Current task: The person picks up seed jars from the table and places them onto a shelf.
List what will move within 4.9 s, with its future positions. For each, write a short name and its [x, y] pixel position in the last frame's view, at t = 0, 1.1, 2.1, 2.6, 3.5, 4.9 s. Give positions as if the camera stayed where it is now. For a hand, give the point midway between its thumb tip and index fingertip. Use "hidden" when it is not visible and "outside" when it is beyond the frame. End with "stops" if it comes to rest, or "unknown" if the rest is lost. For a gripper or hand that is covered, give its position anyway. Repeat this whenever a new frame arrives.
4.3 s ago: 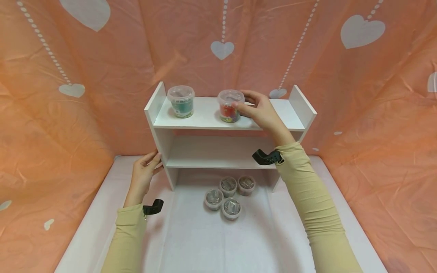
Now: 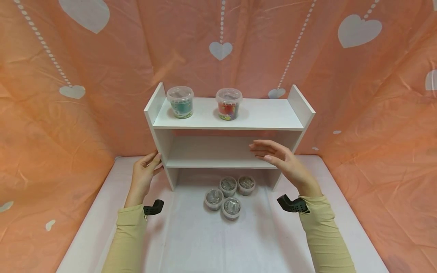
right hand: [256, 150] [248, 178] [240, 196] [235, 202] [231, 205] [231, 207]

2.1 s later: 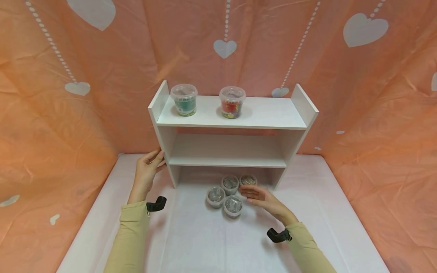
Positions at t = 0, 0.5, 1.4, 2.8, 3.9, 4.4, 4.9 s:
clear seed jar with dark green label: [233, 207] [233, 207] [234, 206] [234, 206] [238, 205] [241, 200] [246, 195]
right hand: [242, 194] [237, 200] [233, 204] [232, 205] [237, 203] [240, 198] [244, 193]

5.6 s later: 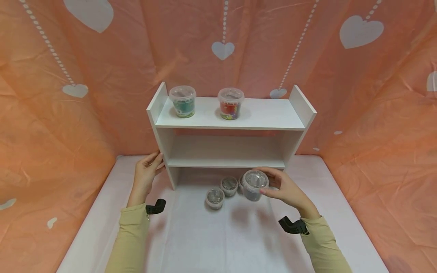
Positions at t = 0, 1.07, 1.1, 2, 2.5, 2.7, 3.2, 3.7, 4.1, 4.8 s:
clear seed jar with dark green label: [255, 185] [272, 157] [273, 156] [275, 135] [274, 125] [274, 121] [275, 114] [275, 108] [272, 107] [269, 105]
right hand: [253, 181] [274, 150] [274, 150] [276, 127] [276, 116] [275, 113] [278, 107] [278, 101] [273, 100] [270, 96]

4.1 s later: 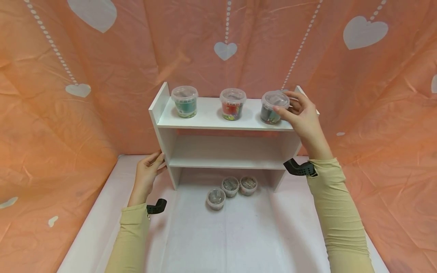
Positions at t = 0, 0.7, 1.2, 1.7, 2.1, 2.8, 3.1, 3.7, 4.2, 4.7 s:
right hand: [276, 100] [272, 96] [272, 96] [274, 99] [280, 107] [284, 129] [273, 148] [257, 171] [254, 184] [254, 185]

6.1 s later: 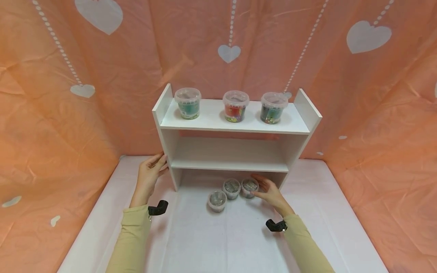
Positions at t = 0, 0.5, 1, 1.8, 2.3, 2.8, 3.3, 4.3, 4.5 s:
clear seed jar with pinkish label: [250, 187] [250, 187] [250, 187] [251, 188] [256, 191] [259, 191] [259, 188] [253, 187] [251, 185]
right hand: [249, 184] [248, 185] [248, 186] [249, 188] [254, 192] [257, 191] [257, 188] [250, 187] [249, 185]

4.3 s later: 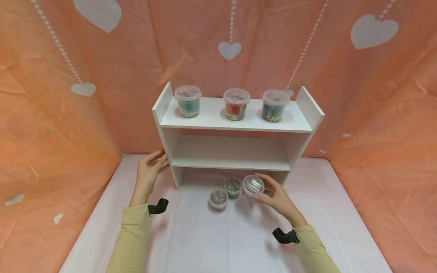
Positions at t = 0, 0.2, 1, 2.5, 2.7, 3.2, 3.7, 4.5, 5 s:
clear seed jar with pinkish label: [253, 187] [251, 184] [247, 175] [231, 154] [227, 153] [218, 151] [209, 150] [200, 151] [198, 150]
right hand: [251, 186] [250, 184] [246, 173] [230, 151] [226, 151] [217, 148] [209, 147] [199, 147] [198, 147]

